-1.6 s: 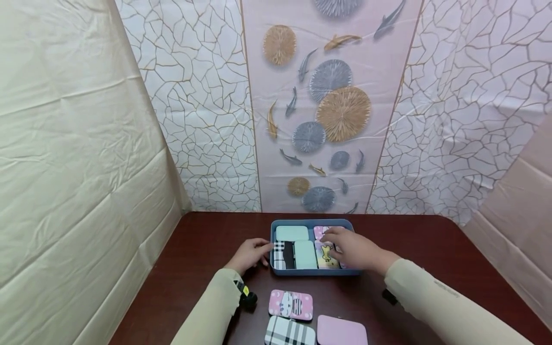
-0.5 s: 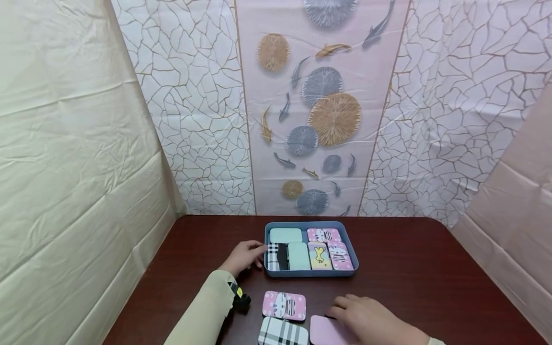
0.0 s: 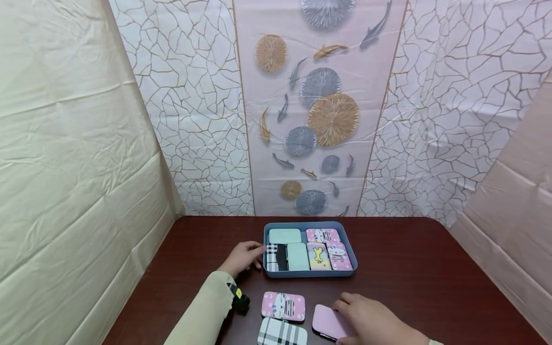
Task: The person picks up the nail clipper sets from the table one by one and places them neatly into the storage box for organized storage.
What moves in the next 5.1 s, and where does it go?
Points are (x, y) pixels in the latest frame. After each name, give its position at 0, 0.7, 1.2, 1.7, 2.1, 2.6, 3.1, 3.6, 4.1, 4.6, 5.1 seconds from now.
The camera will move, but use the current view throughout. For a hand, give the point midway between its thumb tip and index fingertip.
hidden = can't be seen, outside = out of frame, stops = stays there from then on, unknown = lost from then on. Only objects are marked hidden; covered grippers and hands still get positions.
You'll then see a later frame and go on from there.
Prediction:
plain pink nail clipper case: (335, 325) (337, 315) (336, 314) (335, 314) (332, 294) (306, 261) (286, 245) stops
right hand: (339, 325) (332, 324) (350, 314) (349, 316) (345, 298) (320, 264) (301, 248) (296, 247) (297, 249) (292, 260) (297, 310)

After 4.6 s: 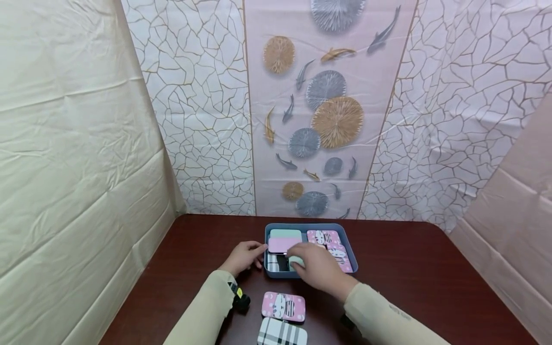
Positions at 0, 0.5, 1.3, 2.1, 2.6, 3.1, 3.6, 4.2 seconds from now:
pink polka-dot cartoon nail clipper case: (283, 307) (283, 307) (312, 301) (311, 298) (342, 301) (347, 303) (346, 307) (329, 292)
right hand: (294, 261) (298, 311) (326, 310) (327, 309) (352, 315) (346, 332) (361, 318) (342, 296)

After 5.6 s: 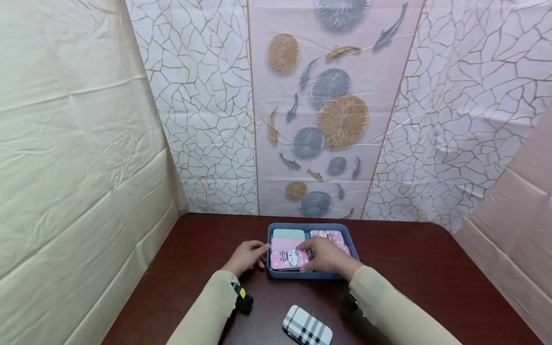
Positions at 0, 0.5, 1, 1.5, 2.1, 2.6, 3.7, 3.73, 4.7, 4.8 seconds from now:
black and white plaid nail clipper case: (307, 327) (307, 327) (307, 327) (307, 327) (307, 327) (307, 327) (305, 328) (305, 329) (318, 320) (318, 322)
right hand: (302, 259) (304, 258) (298, 253) (296, 254) (298, 249) (302, 242) (304, 312) (304, 317) (320, 324) (324, 317)

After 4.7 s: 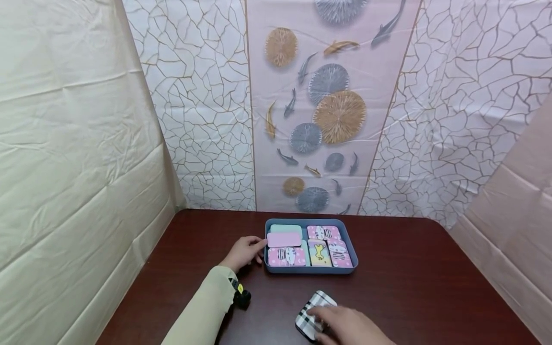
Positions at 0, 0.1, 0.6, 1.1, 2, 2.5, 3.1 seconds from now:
black and white plaid nail clipper case: (316, 314) (316, 316) (314, 314) (311, 311) (318, 278) (321, 249) (322, 242)
right hand: (318, 319) (321, 311) (324, 308) (326, 312) (334, 281) (337, 252) (335, 245)

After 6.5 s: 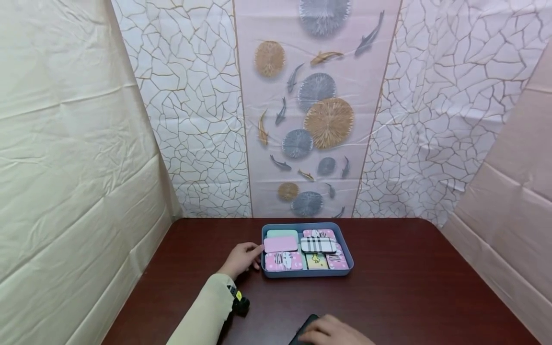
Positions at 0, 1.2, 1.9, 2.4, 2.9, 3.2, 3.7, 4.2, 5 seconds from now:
black nail clipper case: hidden (318, 288) (319, 257) stops

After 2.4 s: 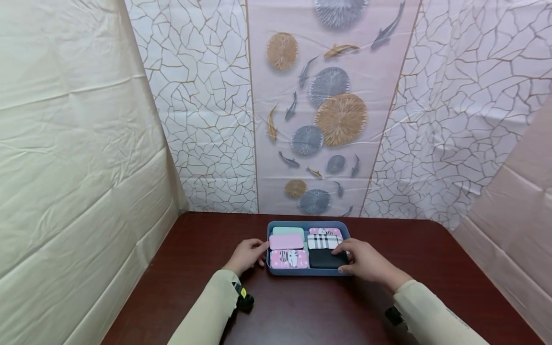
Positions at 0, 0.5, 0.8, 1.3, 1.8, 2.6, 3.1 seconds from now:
right hand: (339, 261) (339, 260) (338, 257) (336, 236) (335, 231) (356, 242) (355, 251)

